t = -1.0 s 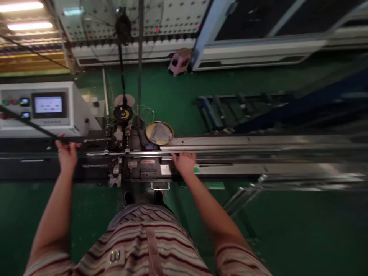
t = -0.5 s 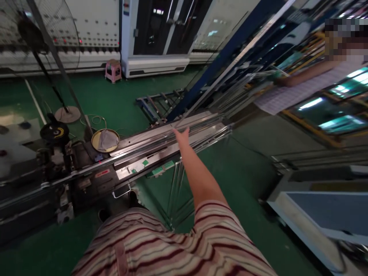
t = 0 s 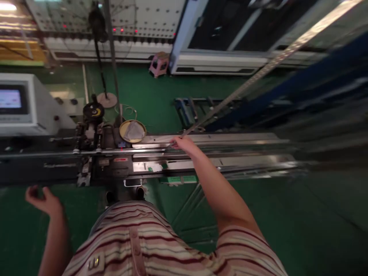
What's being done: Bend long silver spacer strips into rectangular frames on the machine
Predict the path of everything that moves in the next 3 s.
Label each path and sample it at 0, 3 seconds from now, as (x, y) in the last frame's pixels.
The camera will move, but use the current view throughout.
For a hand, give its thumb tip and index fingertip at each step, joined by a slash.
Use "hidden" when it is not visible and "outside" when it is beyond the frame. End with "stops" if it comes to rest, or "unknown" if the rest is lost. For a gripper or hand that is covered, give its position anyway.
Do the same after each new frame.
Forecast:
rectangular silver spacer frame: (109, 150) (179, 150)
left hand: (51, 186)/(39, 182) (136, 139)/(129, 126)
right hand: (174, 140)/(170, 142) (211, 147)/(221, 147)

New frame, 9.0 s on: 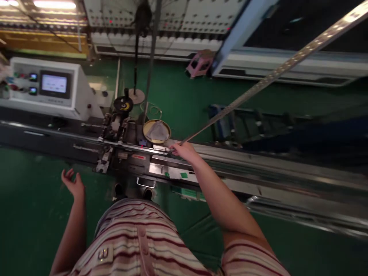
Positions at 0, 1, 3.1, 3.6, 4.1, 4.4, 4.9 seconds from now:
rectangular silver spacer frame: (109, 143) (39, 137) (181, 153) (137, 148) (96, 140) (72, 139) (37, 136)
left hand: (79, 174)/(65, 171) (45, 168)/(41, 165) (129, 136)/(118, 121) (78, 126)/(61, 115) (48, 134)/(20, 130) (63, 177)/(52, 175) (47, 185)/(43, 182)
right hand: (172, 145)/(169, 148) (81, 133)/(79, 136) (219, 160)/(228, 162) (185, 159)/(190, 157) (162, 141)/(161, 143) (132, 138)/(129, 142) (86, 134)/(86, 137)

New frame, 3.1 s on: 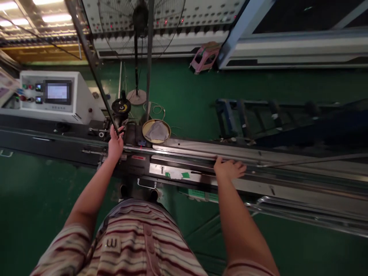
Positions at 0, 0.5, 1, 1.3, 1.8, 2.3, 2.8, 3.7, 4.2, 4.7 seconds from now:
rectangular silver spacer frame: (178, 153) (134, 149) (95, 144) (73, 143) (43, 142) (29, 162) (95, 225) (56, 269) outside outside
left hand: (124, 138)/(113, 124) (77, 131)/(61, 122) (51, 140)/(28, 137) (66, 179)/(57, 177) (53, 187)/(50, 184) (51, 199)/(49, 193) (90, 266)/(88, 246) outside/(7, 267) outside outside
right hand: (221, 159)/(232, 161) (184, 159)/(190, 157) (157, 142)/(158, 144) (128, 140)/(126, 143) (86, 138)/(86, 140) (90, 152)/(88, 156) (155, 220)/(151, 221) outside/(183, 254) outside outside

